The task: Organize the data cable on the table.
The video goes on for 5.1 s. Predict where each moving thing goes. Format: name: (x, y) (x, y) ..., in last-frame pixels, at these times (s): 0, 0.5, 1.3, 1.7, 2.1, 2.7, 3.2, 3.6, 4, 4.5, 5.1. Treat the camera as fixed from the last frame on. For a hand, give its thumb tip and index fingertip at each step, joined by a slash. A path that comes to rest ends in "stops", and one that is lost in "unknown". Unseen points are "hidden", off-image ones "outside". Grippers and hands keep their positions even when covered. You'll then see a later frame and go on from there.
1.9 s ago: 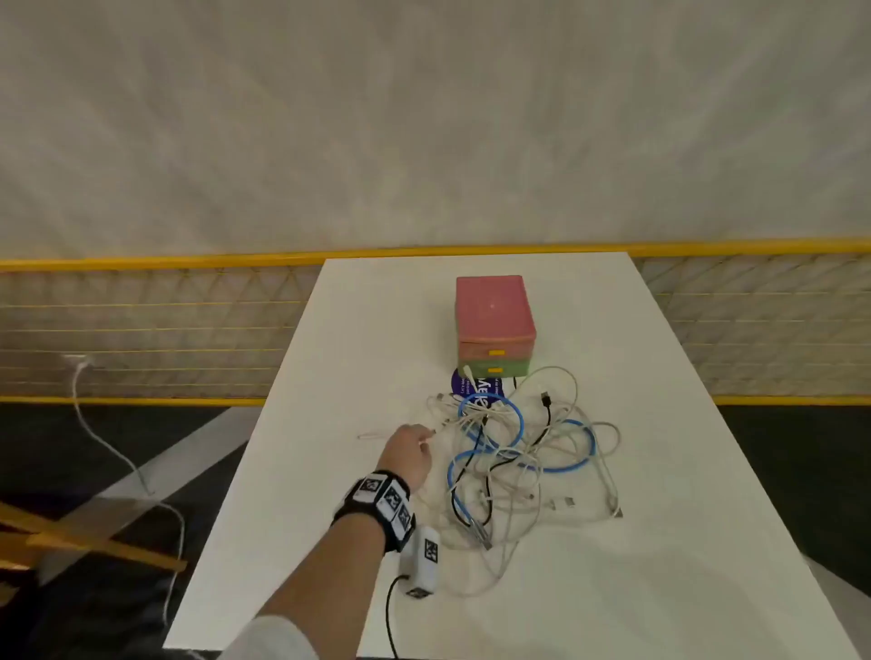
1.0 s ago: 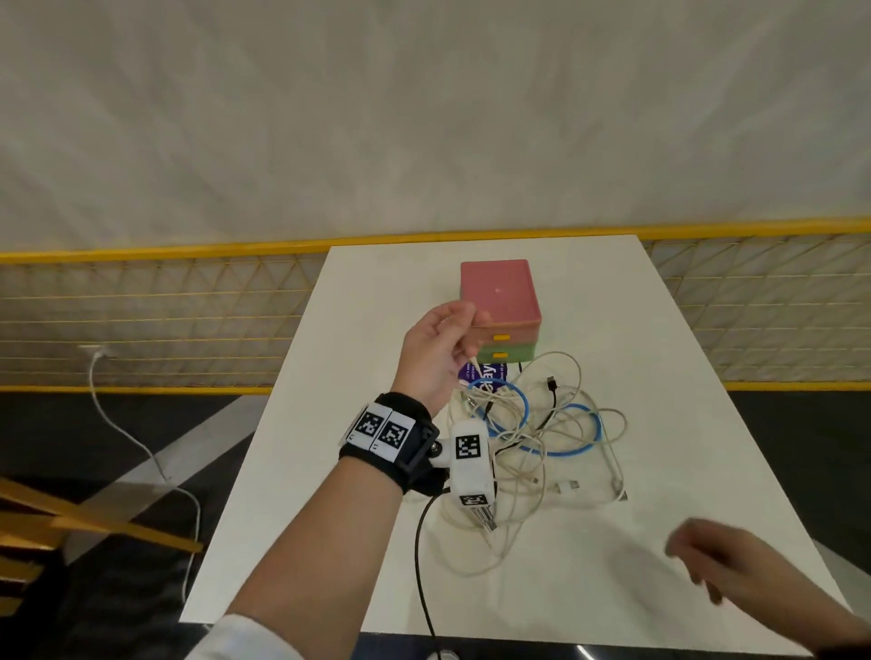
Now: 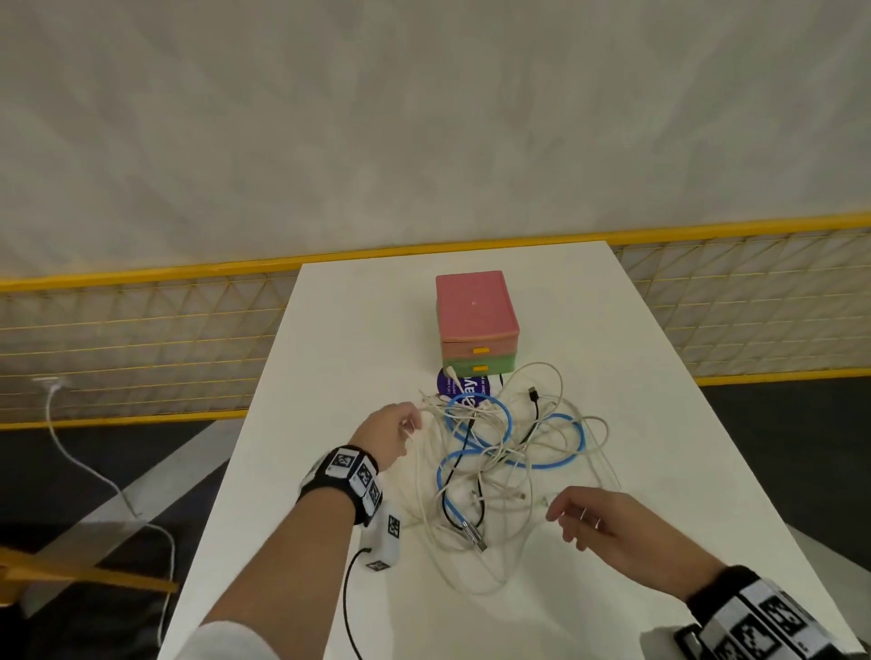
white cable with green-collared plug: (425, 429) (454, 381) (457, 355) (430, 345) (458, 340) (453, 348) (452, 334) (442, 346) (443, 354) (448, 338) (493, 348)
blue network cable: (487, 446) (487, 446) (487, 446) (487, 446) (493, 466) (480, 462) (478, 445) (464, 469) (455, 454) (461, 459) (468, 444)
black USB cable: (479, 469) (479, 469) (479, 469) (479, 469) (479, 469) (483, 483) (485, 473) (484, 486) (483, 489) (483, 482) (458, 451)
tangle of white cables: (504, 474) (504, 474) (504, 474) (504, 474) (508, 518) (500, 516) (502, 498) (494, 515) (483, 505) (483, 489) (474, 455)
left hand: (398, 434)/(422, 424) (445, 381)/(448, 370) (465, 370)/(460, 397) (403, 308)/(388, 278) (447, 322)/(435, 268) (455, 328)/(458, 286) (428, 316)/(438, 328) (431, 303)/(433, 330) (411, 287)/(425, 309) (471, 379)/(407, 333) (391, 379)/(393, 363)
right hand: (566, 523)/(550, 530) (507, 445)/(491, 430) (468, 353)/(465, 374) (474, 371)/(474, 395) (471, 336)/(466, 360) (471, 355)/(473, 380) (460, 363)/(464, 357) (474, 381)/(460, 347) (436, 392)/(440, 379) (466, 385)/(459, 392) (514, 345)/(510, 343)

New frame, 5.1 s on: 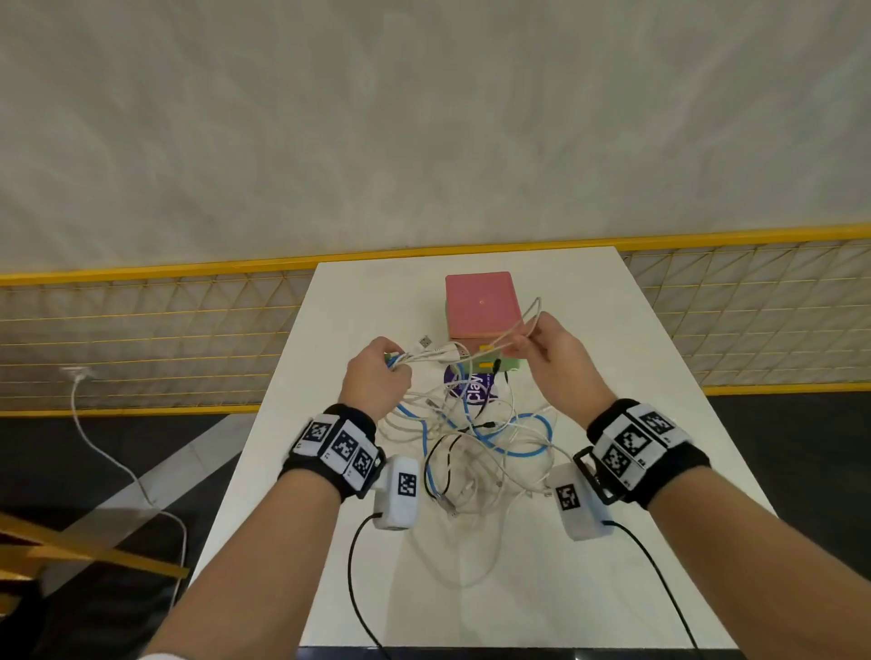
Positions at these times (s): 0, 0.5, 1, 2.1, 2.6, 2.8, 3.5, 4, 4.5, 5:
white cable with green-collared plug: (497, 340) (476, 259) (459, 268) (463, 337) (449, 373) (426, 344) (465, 333) (369, 560) (426, 460) (392, 536)
blue network cable: (470, 429) (470, 417) (438, 482) stops
black USB cable: (460, 435) (473, 439) (458, 479) stops
tangle of white cables: (476, 442) (476, 449) (479, 492) stops
left hand: (399, 368)/(402, 353) (427, 366)/(416, 372) (475, 263)/(486, 283) (460, 281)/(478, 318) (523, 278)/(498, 318) (471, 151)/(466, 233) (474, 300)/(480, 321) (446, 348)/(442, 370) (395, 256)/(408, 236) (389, 395)/(402, 436)
right hand: (516, 337)/(512, 336) (508, 238)/(483, 216) (472, 265)/(463, 288) (473, 371)/(458, 386) (471, 348)/(463, 301) (394, 385)/(384, 393) (444, 369)/(442, 384) (461, 504)/(499, 489) (456, 601)/(420, 575) (441, 499)/(452, 491)

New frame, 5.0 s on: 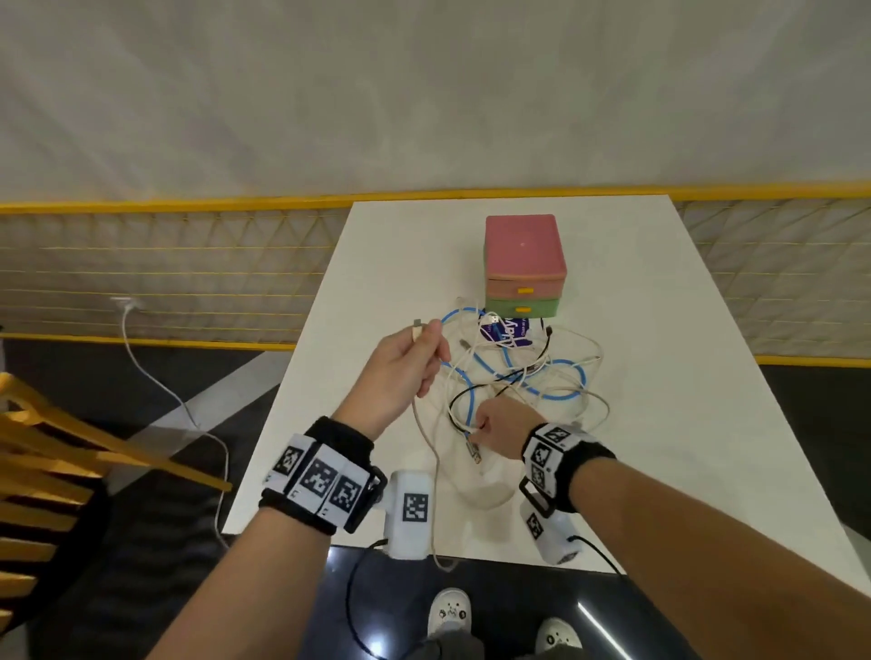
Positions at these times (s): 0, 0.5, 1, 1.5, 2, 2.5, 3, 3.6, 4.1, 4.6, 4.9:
white cable with green-collared plug: (433, 449) (428, 437) (446, 498) (438, 501) (448, 497) (447, 489) (451, 492) (441, 510) (453, 507) (449, 397) (473, 455)
white USB cable: (476, 456) (491, 337) (470, 326) (510, 263) (527, 263) (498, 257) (525, 234) (529, 572) (514, 607) (495, 485) (500, 527)
left hand: (435, 320)/(446, 359) (468, 329)/(487, 326) (467, 245)/(483, 266) (508, 281)/(503, 300) (518, 248)/(511, 205) (475, 219)/(483, 162) (470, 192)/(472, 177) (514, 254)/(502, 293) (487, 187)/(478, 252) (379, 141)/(402, 203) (401, 153)/(418, 216)
right hand: (473, 431)/(483, 425) (485, 339)/(484, 348) (469, 351)/(463, 359) (519, 268)/(512, 290) (531, 271)/(524, 280) (539, 299)/(533, 307) (550, 294)/(541, 304) (510, 366)/(548, 401) (464, 361)/(480, 326) (497, 493)/(504, 522) (479, 487)/(487, 548)

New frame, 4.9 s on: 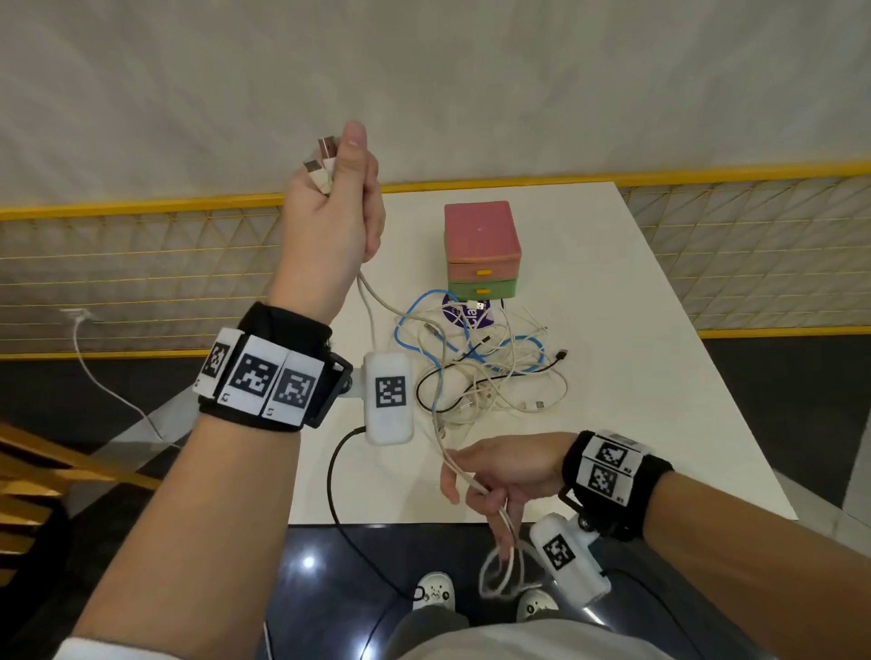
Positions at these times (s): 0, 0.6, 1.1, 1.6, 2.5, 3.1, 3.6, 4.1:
white cable with green-collared plug: (433, 408) (421, 434) (380, 379) (400, 495) (392, 460) (397, 453) (395, 448) (387, 433)
white USB cable: (460, 469) (423, 461) (393, 500) (406, 507) (397, 478) (403, 467) (400, 460) (394, 450)
blue network cable: (460, 351) (460, 351) (446, 351) (447, 330) (466, 268) (460, 272) (446, 270) (475, 235)
left hand: (348, 128)/(366, 185) (394, 194)/(387, 250) (393, 214)/(402, 262) (437, 264)/(433, 266) (442, 224)/(437, 258) (446, 206)/(430, 220) (454, 214)/(440, 215) (373, 151)/(372, 175)
right hand: (444, 447)/(454, 502) (502, 405)/(483, 413) (443, 416)/(433, 417) (441, 295)/(446, 282) (452, 221)/(456, 229) (454, 221)/(449, 227) (451, 220)/(444, 228) (472, 233)/(460, 230)

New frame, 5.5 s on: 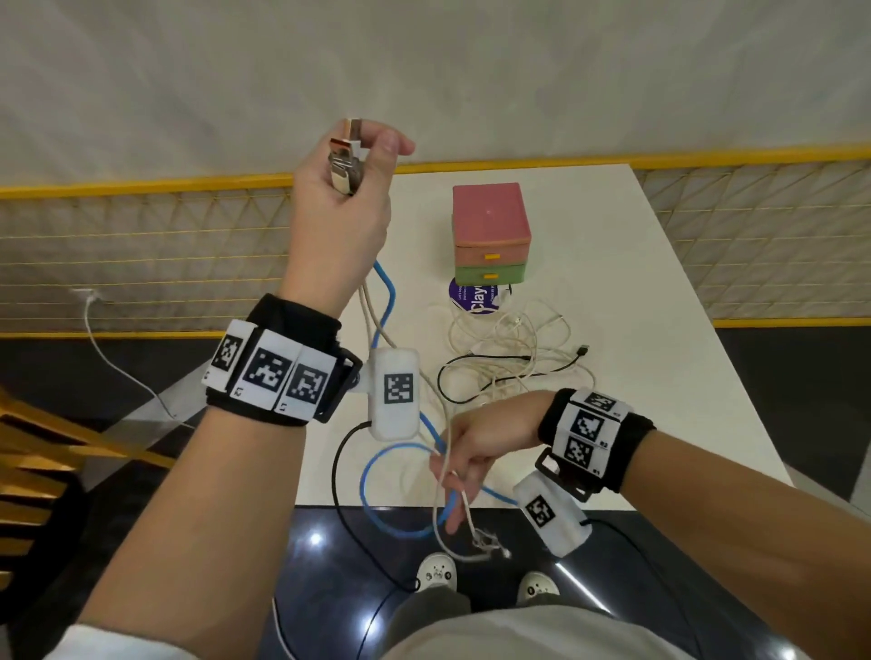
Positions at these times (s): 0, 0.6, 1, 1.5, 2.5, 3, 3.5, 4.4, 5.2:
white cable with green-collared plug: (433, 395) (401, 360) (401, 329) (401, 340) (427, 358) (450, 460) (438, 455) (428, 467) (452, 460)
white USB cable: (446, 456) (440, 453) (413, 329) (413, 343) (436, 477) (454, 472) (442, 467) (432, 480) (455, 487)
blue network cable: (429, 435) (447, 426) (437, 363) (423, 359) (440, 378) (466, 361) (458, 443) (443, 455) (457, 427)
black USB cable: (487, 378) (487, 378) (487, 378) (487, 378) (508, 355) (523, 290) (516, 243) (484, 364) (468, 438)
left hand: (386, 128)/(398, 151) (434, 195)/(441, 230) (440, 154)/(443, 200) (453, 174)/(450, 216) (466, 240)/(456, 255) (486, 189)/(489, 225) (504, 240)/(500, 251) (493, 220)/(502, 245) (437, 170)/(453, 194)
right hand: (447, 478)/(462, 487) (513, 375)/(502, 377) (480, 462)/(423, 447) (459, 477)/(451, 470) (541, 313)/(559, 298) (497, 292)/(494, 287) (503, 242)/(493, 250) (460, 337)/(453, 272) (487, 456)/(457, 448)

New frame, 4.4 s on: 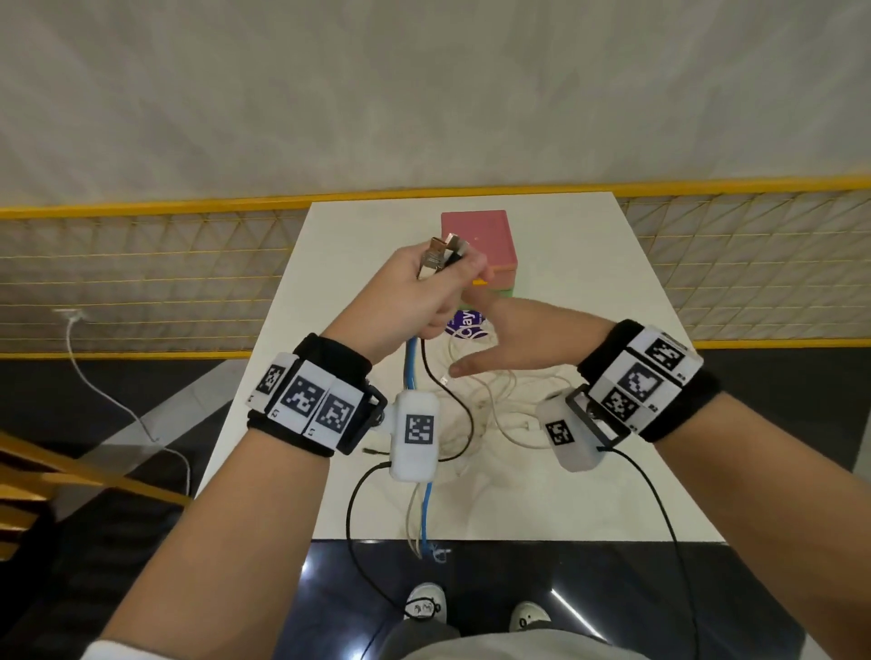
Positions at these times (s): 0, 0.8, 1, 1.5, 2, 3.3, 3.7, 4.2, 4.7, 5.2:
white cable with green-collared plug: (411, 504) (435, 496) (419, 500) (373, 405) (379, 398) (393, 503) (390, 524) (393, 513) (395, 527) (397, 530)
white USB cable: (415, 517) (438, 524) (421, 520) (379, 415) (384, 409) (398, 516) (393, 543) (395, 529) (396, 546) (399, 547)
blue network cable: (426, 490) (441, 461) (431, 466) (380, 410) (386, 403) (407, 496) (402, 517) (404, 506) (403, 520) (410, 522)
black USB cable: (463, 406) (448, 478) (439, 448) (370, 353) (374, 354) (407, 507) (404, 518) (416, 511) (414, 522) (413, 531)
long white cable: hidden (495, 366) (495, 366) (465, 351) (473, 365) (458, 279) (482, 316) (490, 332) (490, 366) (450, 391)
tangle of white cables: (487, 408) (487, 408) (487, 408) (487, 408) (487, 408) (496, 391) (513, 445) stops
left hand: (476, 254)/(485, 279) (420, 206)/(436, 229) (422, 221)/(433, 247) (407, 274)/(398, 308) (405, 267)/(405, 299) (418, 232)/(414, 257) (480, 293)/(479, 278) (484, 285)/(494, 250) (482, 287)/(478, 285) (458, 261)/(448, 293)
right hand: (445, 367)/(439, 301) (473, 487)/(443, 477) (493, 439)/(467, 440) (471, 354)/(458, 339) (488, 304)/(484, 307) (498, 329)/(503, 354) (487, 299)/(482, 321) (492, 303)/(489, 330) (493, 303)/(482, 321) (463, 374)/(484, 380)

